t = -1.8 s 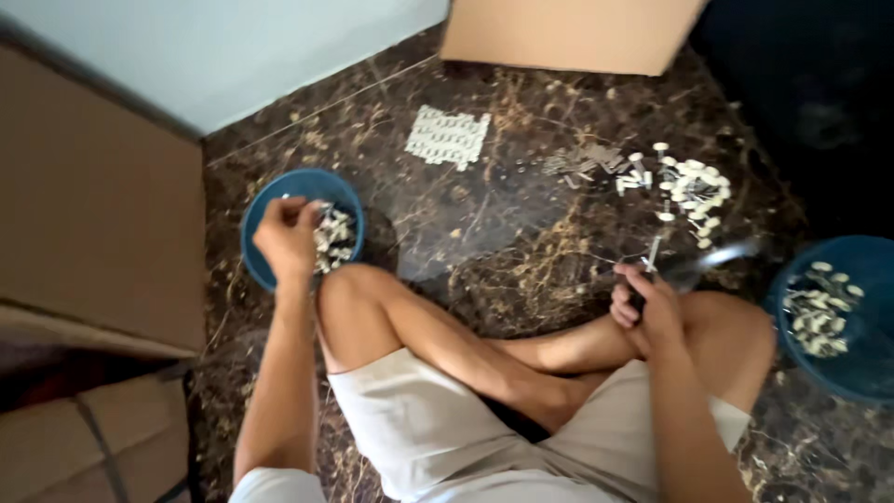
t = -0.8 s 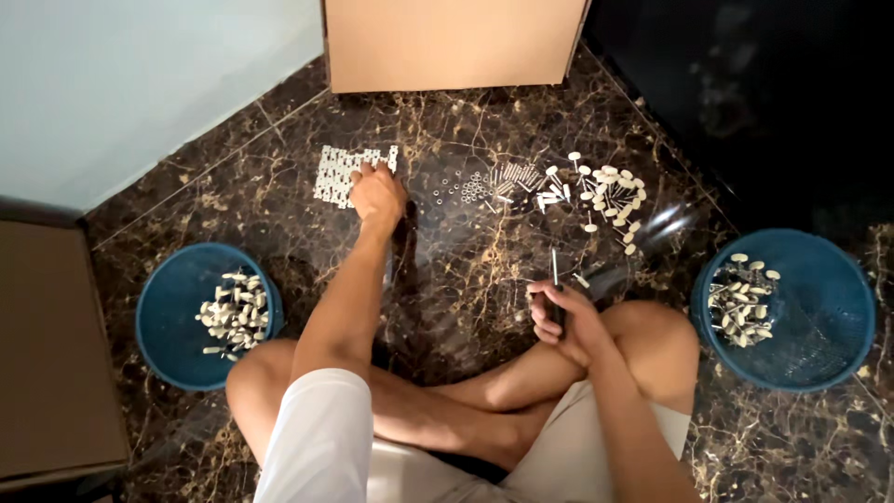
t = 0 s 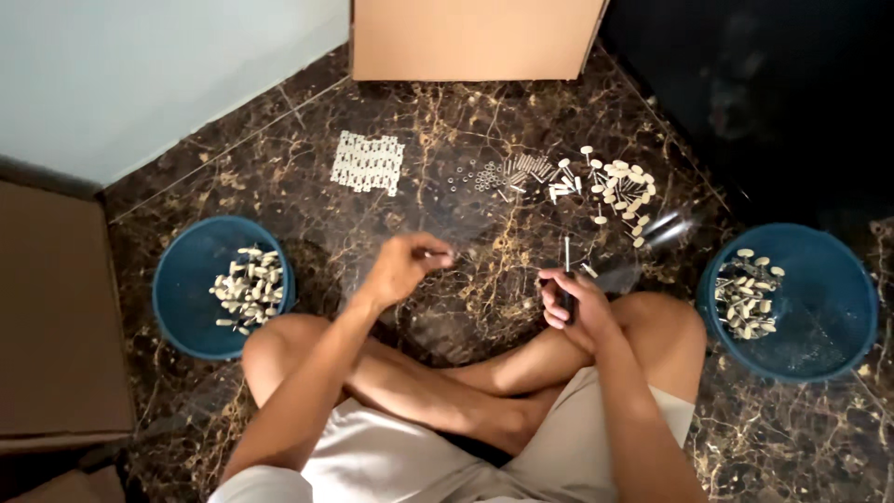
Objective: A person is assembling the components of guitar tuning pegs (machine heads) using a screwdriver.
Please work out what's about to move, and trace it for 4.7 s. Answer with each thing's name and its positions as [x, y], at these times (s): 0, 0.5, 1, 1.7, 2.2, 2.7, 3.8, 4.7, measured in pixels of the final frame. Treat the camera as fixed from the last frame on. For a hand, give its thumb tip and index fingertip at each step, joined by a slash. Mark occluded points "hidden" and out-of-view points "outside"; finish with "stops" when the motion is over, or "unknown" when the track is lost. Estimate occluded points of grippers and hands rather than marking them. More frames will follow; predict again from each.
black-handled screwdriver: [567, 277] [511, 299] [499, 292] stops
metal tuner base plate: [439, 254] [439, 263] [463, 257] [450, 232] [470, 250] [509, 396] [508, 501] [479, 354]
tuning key with cream button: hidden hidden hidden [600, 212] [575, 213] [530, 399] outside [502, 366]
left hand: [454, 264]/[453, 254] [442, 265]/[439, 254] [471, 253]/[464, 236] [449, 231]/[461, 240] [464, 249]/[483, 247] [487, 408]/[521, 372] outside/[506, 467] [469, 386]/[487, 348]
right hand: [553, 277]/[537, 274] [515, 299]/[515, 284] [499, 296]/[502, 279] [590, 220]/[608, 219] [563, 228]/[575, 214] [521, 403]/[543, 387] outside/[515, 444] [482, 385]/[481, 334]

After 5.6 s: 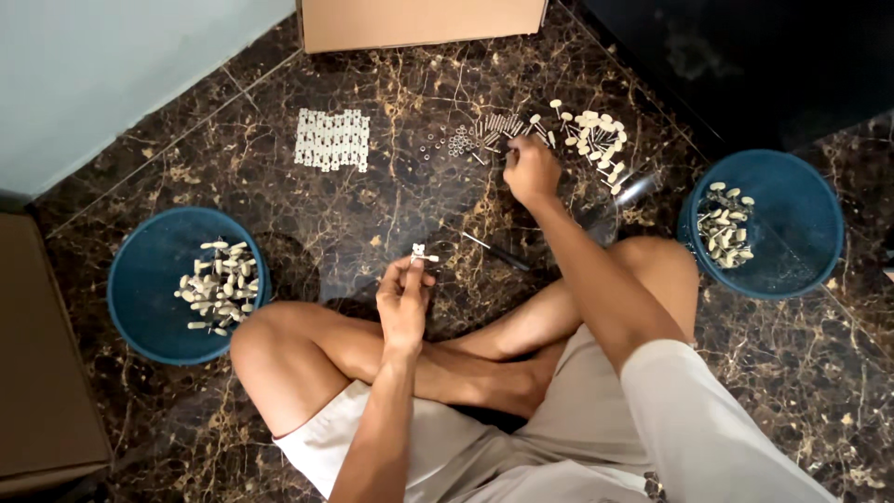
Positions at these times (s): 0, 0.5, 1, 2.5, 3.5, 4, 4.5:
metal tuner base plate: [418, 261] [431, 259] [429, 258] [475, 284] [430, 240] stops
tuning key with cream button: [429, 258] [442, 258] [440, 255] [493, 282] [443, 238] [439, 236] [436, 238]
white string post roller: hidden [531, 151] [528, 167] [468, 269] hidden hidden hidden
left hand: [417, 263]/[423, 262] [429, 261]/[433, 262] [428, 260]/[433, 260] [473, 292]/[471, 292] [429, 243]/[430, 248] stops
right hand: [510, 156]/[509, 148] [536, 166]/[539, 145] [518, 173]/[539, 163] [476, 284]/[473, 271] [431, 159]/[430, 153] [475, 220]/[475, 211] [472, 223]/[466, 213]

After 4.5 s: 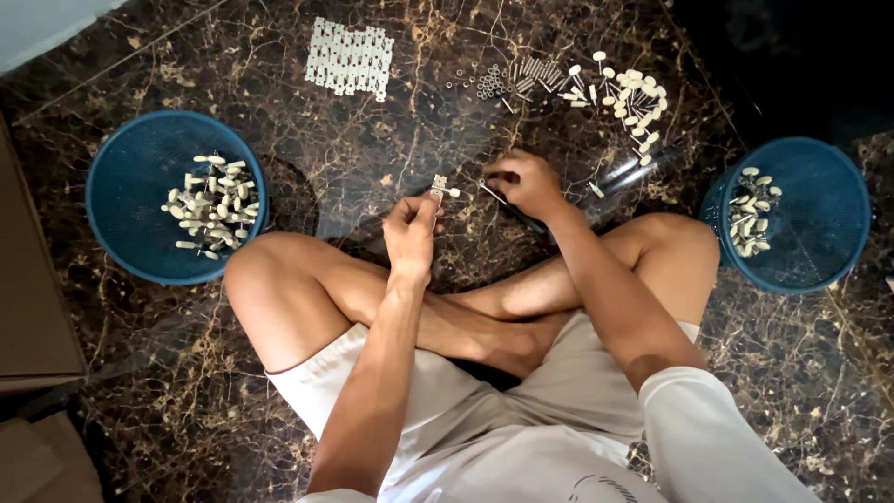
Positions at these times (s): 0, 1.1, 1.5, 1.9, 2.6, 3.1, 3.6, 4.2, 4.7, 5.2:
metal tuner base plate: [437, 194] [465, 229] [499, 258] [509, 296] [519, 300] [511, 303] [510, 305] [508, 315] [509, 317] [483, 328]
tuning key with cream button: [450, 191] [482, 223] hidden hidden hidden [534, 287] hidden hidden [538, 288] [501, 297]
white string post roller: hidden hidden [489, 243] [503, 264] [504, 282] [499, 283] [502, 281] [503, 278] hidden hidden
small metal gear: hidden [507, 211] [508, 251] [520, 274] [523, 297] [515, 297] [514, 297] [514, 289] [510, 293] [482, 304]
left hand: [435, 198]/[438, 204] [461, 235]/[463, 237] [490, 266]/[490, 268] [501, 292]/[508, 295] [507, 316]/[509, 315] [500, 321]/[506, 320] [501, 321]/[507, 320] [501, 321]/[506, 318] [502, 311]/[506, 314] [478, 315]/[487, 324]
right hand: [488, 180]/[483, 169] [497, 225]/[505, 215] [514, 258]/[515, 259] [531, 289]/[525, 283] [522, 309]/[541, 293] [531, 304]/[522, 301] [523, 308]/[527, 292] [516, 300]/[530, 286] [524, 287]/[533, 282] [515, 279]/[512, 268]

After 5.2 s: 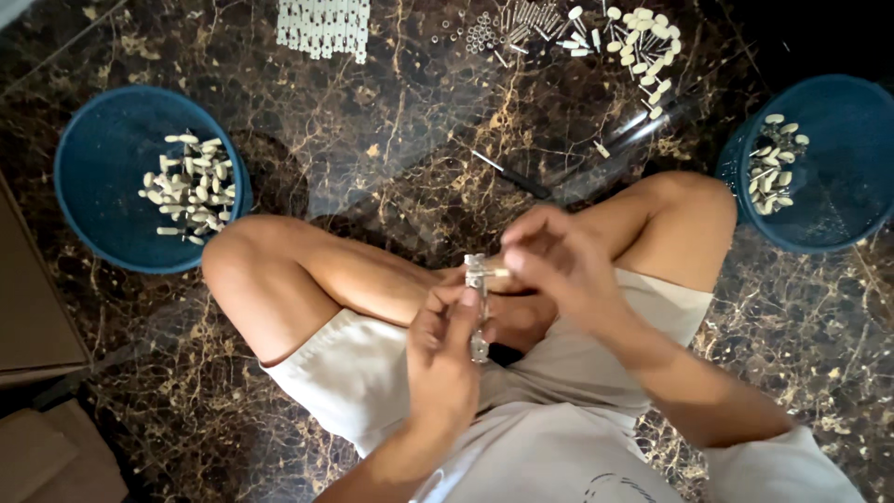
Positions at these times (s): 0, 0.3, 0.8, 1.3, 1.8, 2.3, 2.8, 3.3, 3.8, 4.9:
black-handled screwdriver: [510, 175] [510, 175] [510, 175] [510, 175] [510, 175] [510, 175] [510, 175] [510, 175] [510, 168] [616, 315]
metal tuner base plate: [476, 306] [459, 302] [475, 300] [480, 303] [494, 311] [498, 309] [500, 307] [501, 308] [493, 312] [497, 316]
tuning key with cream button: [494, 272] [474, 268] [494, 264] [502, 268] hidden hidden hidden [518, 271] [517, 278] [524, 283]
small metal gear: [475, 281] [454, 277] [473, 274] [479, 275] [498, 281] [500, 281] [503, 280] [505, 280] [492, 286] [500, 291]
left hand: [470, 293]/[480, 302] [451, 291]/[455, 295] [465, 291]/[469, 293] [472, 295]/[478, 298] [491, 299]/[500, 300] [494, 293]/[499, 298] [497, 294]/[501, 300] [493, 293]/[496, 306] [481, 300]/[493, 302] [489, 304]/[491, 316]
right hand: [508, 254]/[505, 242] [525, 161]/[521, 154] [491, 139]/[490, 144] [539, 247]/[541, 247] [524, 287]/[497, 286] [535, 274]/[502, 287] [520, 286]/[510, 263] [528, 285]/[526, 248] [525, 182]/[530, 166] [641, 303]/[749, 283]

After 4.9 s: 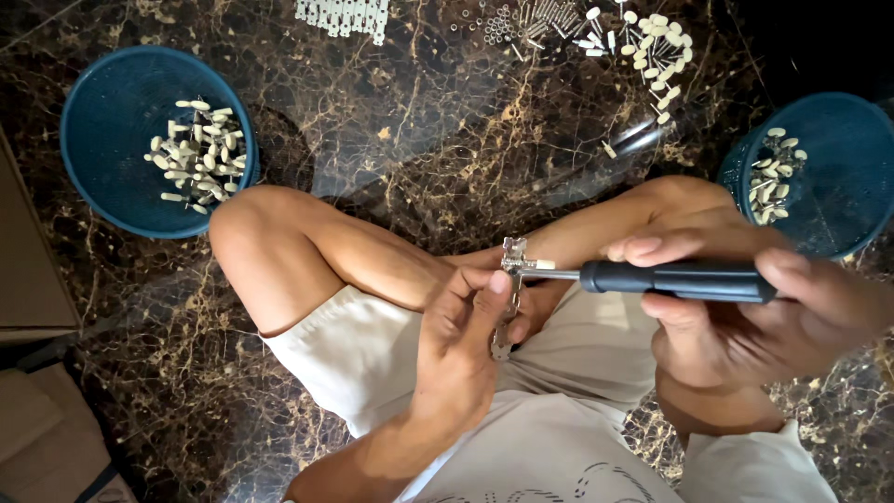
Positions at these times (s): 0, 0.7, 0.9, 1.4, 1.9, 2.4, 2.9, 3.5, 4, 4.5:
black-handled screwdriver: [645, 278] [615, 277] [577, 306] [562, 302] [560, 299] [546, 284] [553, 288] [549, 279] [543, 282] [540, 272]
metal tuner base plate: [508, 295] [507, 293] [505, 290] [503, 283] [495, 275] [454, 262] [462, 259] [459, 254] [460, 252] [460, 246]
tuning key with cream button: [536, 264] [534, 261] [531, 257] [527, 250] [516, 242] [470, 228] [481, 227] [478, 222] [477, 220] [479, 214]
white string post roller: hidden hidden hidden hidden hidden [432, 242] [443, 237] [441, 232] [442, 229] [445, 221]
small metal gear: [513, 271] [511, 268] [509, 262] [506, 256] [494, 250] [458, 255] [466, 252] [465, 246] [464, 242] [466, 234]
left hand: [501, 282]/[502, 295] [498, 279]/[504, 288] [499, 272]/[506, 285] [499, 268]/[502, 281] [485, 262]/[495, 271] [449, 270]/[442, 267] [456, 266]/[451, 268] [456, 262]/[449, 259] [455, 251]/[454, 248] [456, 246]/[453, 241]
right hand: [656, 283]/[771, 255] [612, 310]/[728, 264] [604, 347]/[645, 333] [582, 361]/[616, 355] [585, 370]/[625, 362] [557, 304]/[553, 269] [538, 310]/[560, 271] [535, 291]/[550, 272] [532, 291]/[533, 266] [532, 282]/[533, 255]

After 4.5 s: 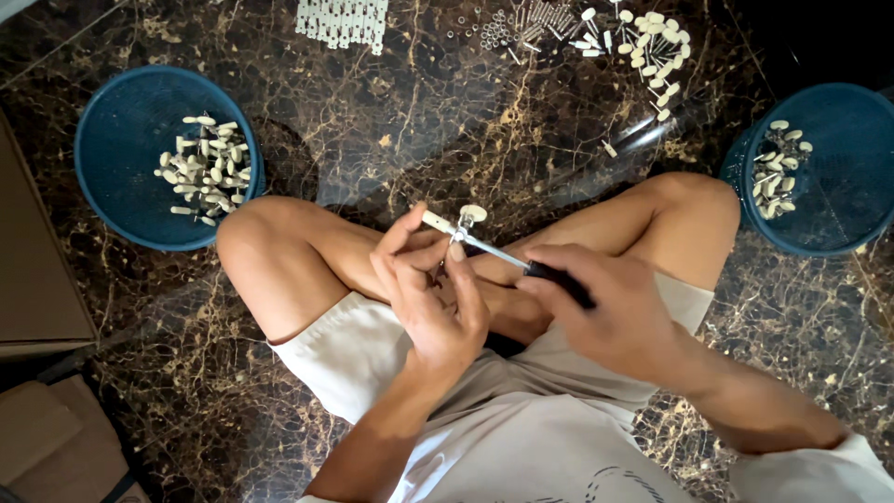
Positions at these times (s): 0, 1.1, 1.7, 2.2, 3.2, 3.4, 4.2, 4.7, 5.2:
black-handled screwdriver: [535, 270] [532, 265] [521, 248] [528, 254] [532, 255] [533, 248] [530, 245] [529, 241] [510, 230]
metal tuner base plate: [454, 246] [455, 243] [454, 236] [456, 232] [458, 230] [458, 228] [461, 226] [465, 223] [470, 219]
tuning key with cream button: [472, 214] [475, 211] [469, 208] [469, 203] [476, 202] [471, 199] [478, 198] stops
white string post roller: [439, 222] [442, 218] [438, 213] [438, 208] [442, 207] [439, 206] [445, 203] stops
small metal gear: [460, 235] [464, 231] [461, 225] [463, 218] [466, 218] [464, 216] [467, 215] [471, 211] [474, 209]
left hand: [450, 246]/[448, 242] [454, 242]/[452, 240] [450, 239]/[446, 237] [453, 234]/[451, 231] [457, 234]/[452, 234] [453, 232]/[449, 230] [458, 230]/[453, 228] [462, 224]/[457, 224] [467, 220]/[463, 222]
right hand: [527, 280]/[528, 253] [516, 281]/[500, 246] [525, 268]/[507, 234] [517, 274]/[512, 228] [525, 268]/[530, 239] [527, 259]/[525, 235] [542, 256]/[521, 226] [530, 255]/[505, 230] [545, 252]/[498, 230]

